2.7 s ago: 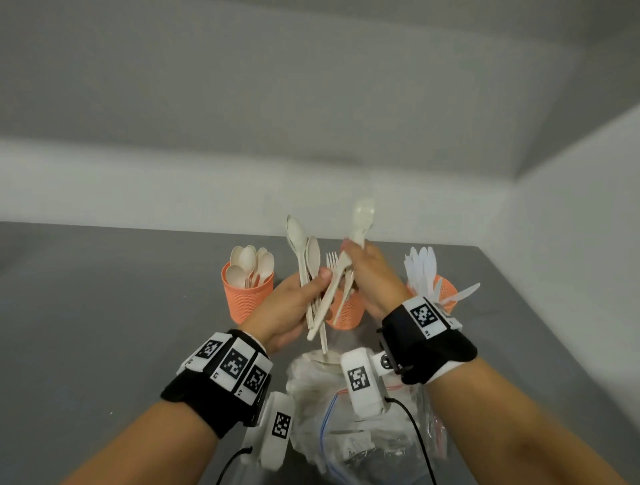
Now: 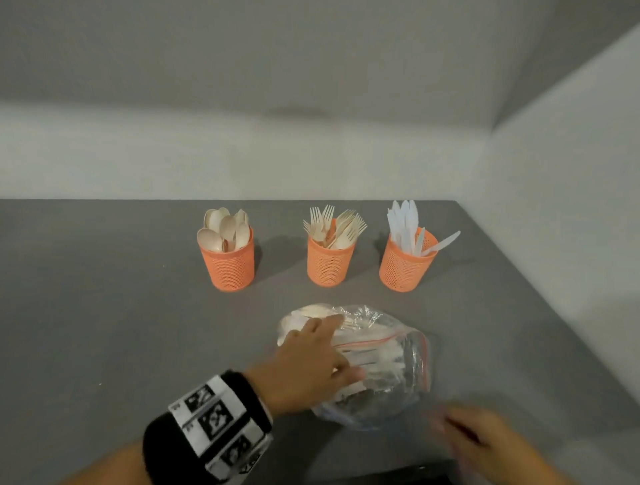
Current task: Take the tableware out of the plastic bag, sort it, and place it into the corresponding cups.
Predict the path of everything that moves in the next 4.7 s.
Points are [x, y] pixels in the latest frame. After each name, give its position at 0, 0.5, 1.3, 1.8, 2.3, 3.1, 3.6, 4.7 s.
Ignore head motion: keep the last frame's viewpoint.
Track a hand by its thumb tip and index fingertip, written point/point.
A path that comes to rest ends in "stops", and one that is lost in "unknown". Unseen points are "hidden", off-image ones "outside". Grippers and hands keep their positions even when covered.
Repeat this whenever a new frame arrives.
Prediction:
clear plastic zip bag: [362, 364] [332, 335] [313, 343] [343, 341] [341, 334] [334, 357] stops
bunch of plastic cutlery: hidden hidden [307, 326] [351, 272] [404, 254] [343, 270] [318, 261] [315, 249]
left hand: [362, 368]/[349, 368] [275, 329]/[294, 288] [265, 319]/[273, 310] [348, 350]/[328, 278] [349, 345]/[342, 328] [377, 291]/[384, 280] [349, 283]/[352, 264] [340, 260]/[340, 258]
right hand: [422, 453]/[431, 457] [333, 352]/[321, 306] [315, 347]/[304, 300] [335, 295]/[343, 249] [385, 241]/[388, 238] [331, 239]/[322, 247] [343, 234]/[355, 223] [396, 189]/[392, 186]

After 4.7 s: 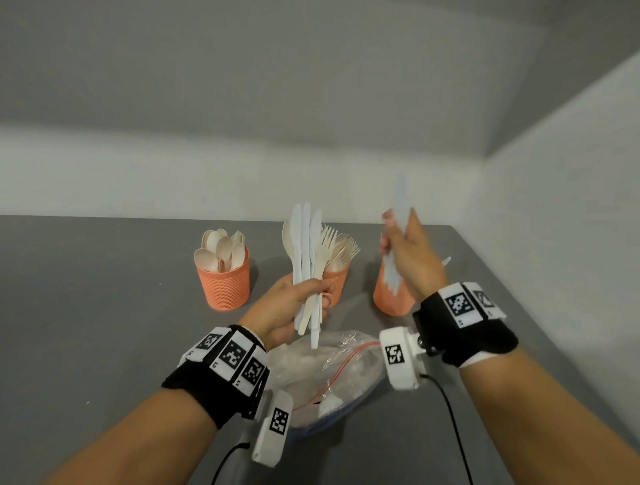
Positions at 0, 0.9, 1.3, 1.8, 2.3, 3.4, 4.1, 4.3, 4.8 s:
bunch of plastic cutlery: [309, 270] [319, 260] [321, 263] [320, 268] [317, 264] [313, 258] [308, 249] [313, 250] [316, 246]
bunch of white plastic knives: [397, 235] [403, 248] hidden hidden hidden hidden hidden hidden hidden
bunch of white plastic knives: hidden hidden hidden [330, 261] [341, 256] [340, 256] [437, 214] [416, 241] hidden
left hand: [332, 282]/[332, 280] [343, 271]/[347, 264] [346, 285]/[354, 258] [329, 266]/[342, 250] [336, 272]/[343, 251] [335, 259]/[346, 246] [324, 245]/[326, 238] [329, 244]/[331, 239] [335, 243]/[348, 241]
right hand: [387, 215]/[383, 212] [411, 214]/[418, 195] [312, 260]/[327, 253] [327, 261]/[320, 263] [320, 251]/[317, 247] [329, 258]/[326, 252] [431, 210]/[426, 207] [410, 246]/[407, 243] [329, 240]/[329, 239]

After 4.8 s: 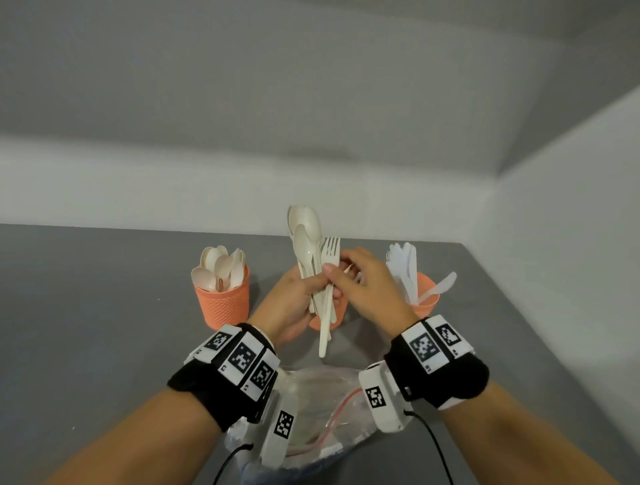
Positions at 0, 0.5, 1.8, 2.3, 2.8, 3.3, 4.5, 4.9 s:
clear plastic zip bag: [318, 415] [318, 415] [318, 415] [318, 415] [318, 415] [318, 415] [304, 395] [300, 392]
bunch of plastic cutlery: [314, 270] [280, 266] [260, 273] [299, 252] [243, 244] [232, 273] hidden hidden
few cream plastic forks: [328, 280] [334, 262] hidden hidden hidden hidden hidden hidden
left hand: [335, 268]/[348, 265] [291, 260]/[306, 273] [279, 281]/[277, 286] [241, 264]/[219, 247] [241, 302]/[203, 249] [247, 306]/[214, 257] [263, 371]/[276, 359] [256, 415]/[267, 358]
right hand: [328, 263]/[329, 262] [341, 241]/[342, 247] [302, 252]/[311, 225] [288, 229]/[296, 224] [227, 222]/[242, 214] [234, 252]/[233, 247] [324, 400]/[305, 406] [312, 405]/[300, 376]

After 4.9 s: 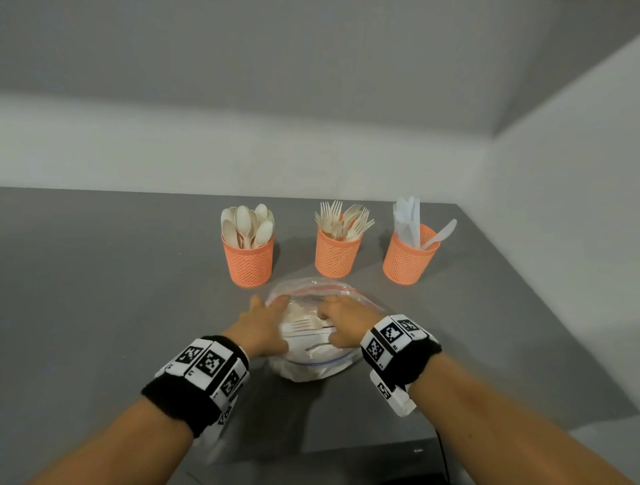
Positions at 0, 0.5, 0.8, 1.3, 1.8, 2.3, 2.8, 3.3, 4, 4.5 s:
clear plastic zip bag: [315, 332] [307, 334] [308, 337] [308, 337] [307, 340] [307, 328] [302, 343] [313, 328] [312, 323] [324, 329]
bunch of plastic cutlery: hidden hidden [304, 312] [306, 314] [308, 316] [306, 313] [305, 313] [332, 284] [382, 247] [334, 257]
left hand: [284, 341]/[288, 297] [279, 313]/[280, 299] [271, 308]/[275, 306] [271, 293]/[274, 303] [280, 289]/[277, 296] [275, 273]/[270, 285] [272, 294]/[272, 293] [290, 283]/[296, 290] [322, 268]/[321, 258] [355, 263]/[363, 277]
right hand: [331, 334]/[318, 312] [315, 341]/[314, 310] [317, 338]/[312, 312] [311, 333]/[304, 301] [305, 337]/[303, 316] [317, 331]/[300, 300] [302, 335]/[308, 324] [320, 300]/[322, 286] [366, 234]/[365, 235] [331, 242]/[328, 250]

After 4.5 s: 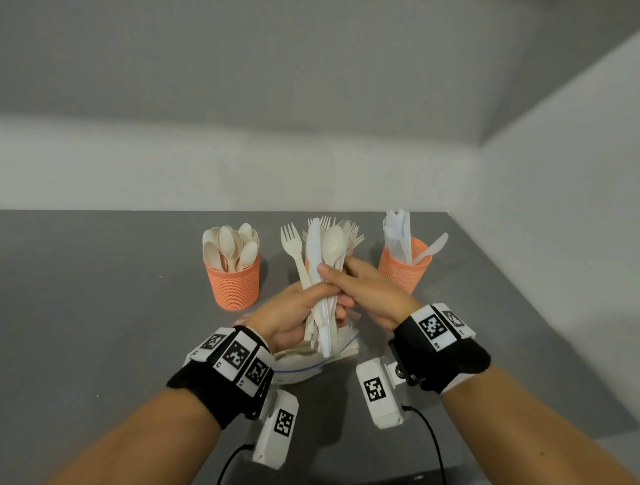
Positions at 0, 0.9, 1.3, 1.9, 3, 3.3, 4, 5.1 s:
bunch of plastic cutlery: [322, 280] [326, 274] [330, 271] [340, 266] [335, 255] [347, 252] [341, 258] [323, 238]
bunch of white plastic knives: hidden [352, 255] [366, 275] [373, 275] [408, 235] hidden hidden hidden
white plastic knife: hidden hidden hidden hidden [346, 225] [361, 222] [429, 220] hidden
left hand: [344, 286]/[352, 302] [351, 295]/[361, 285] [355, 282]/[364, 273] [363, 278]/[372, 268] [359, 261]/[366, 258] [370, 263]/[379, 256] [360, 257]/[370, 268] [337, 268]/[328, 244]
right hand: [318, 265]/[315, 272] [330, 275]/[343, 273] [347, 271]/[342, 275] [358, 264]/[349, 273] [409, 237]/[405, 229] [388, 197]/[382, 196] [436, 208]/[433, 212] [313, 241]/[331, 245]

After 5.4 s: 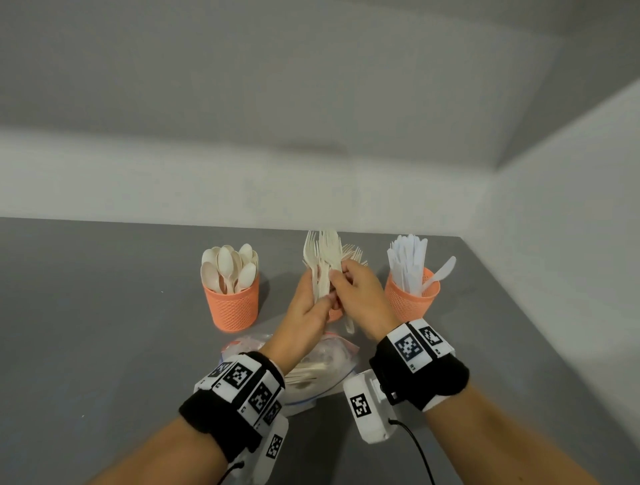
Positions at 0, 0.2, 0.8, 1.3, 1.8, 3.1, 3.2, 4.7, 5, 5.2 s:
clear plastic zip bag: [312, 370] [312, 370] [312, 370] [312, 370] [312, 370] [312, 370] [312, 370] [312, 370] [266, 380] [279, 385]
bunch of plastic cutlery: [323, 270] [321, 274] [316, 273] [319, 270] [280, 265] [268, 271] [268, 271] [232, 272] hidden hidden
bunch of cream plastic forks: hidden [341, 275] [364, 270] [344, 257] [375, 226] [322, 260] [322, 260] hidden hidden hidden
left hand: [335, 291]/[334, 265] [330, 287]/[330, 266] [327, 286]/[329, 285] [325, 291]/[321, 255] [278, 278]/[290, 279] [269, 276]/[283, 278] [270, 276]/[283, 278] [228, 304]/[196, 269] [265, 363]/[251, 345] [249, 351]/[251, 350]
right hand: [331, 270]/[329, 281] [329, 269]/[320, 272] [338, 257]/[338, 261] [326, 251]/[326, 263] [362, 219]/[363, 212] [335, 224]/[331, 227] [334, 240]/[336, 244] [256, 261]/[257, 244] [292, 378]/[288, 366] [298, 404]/[288, 363]

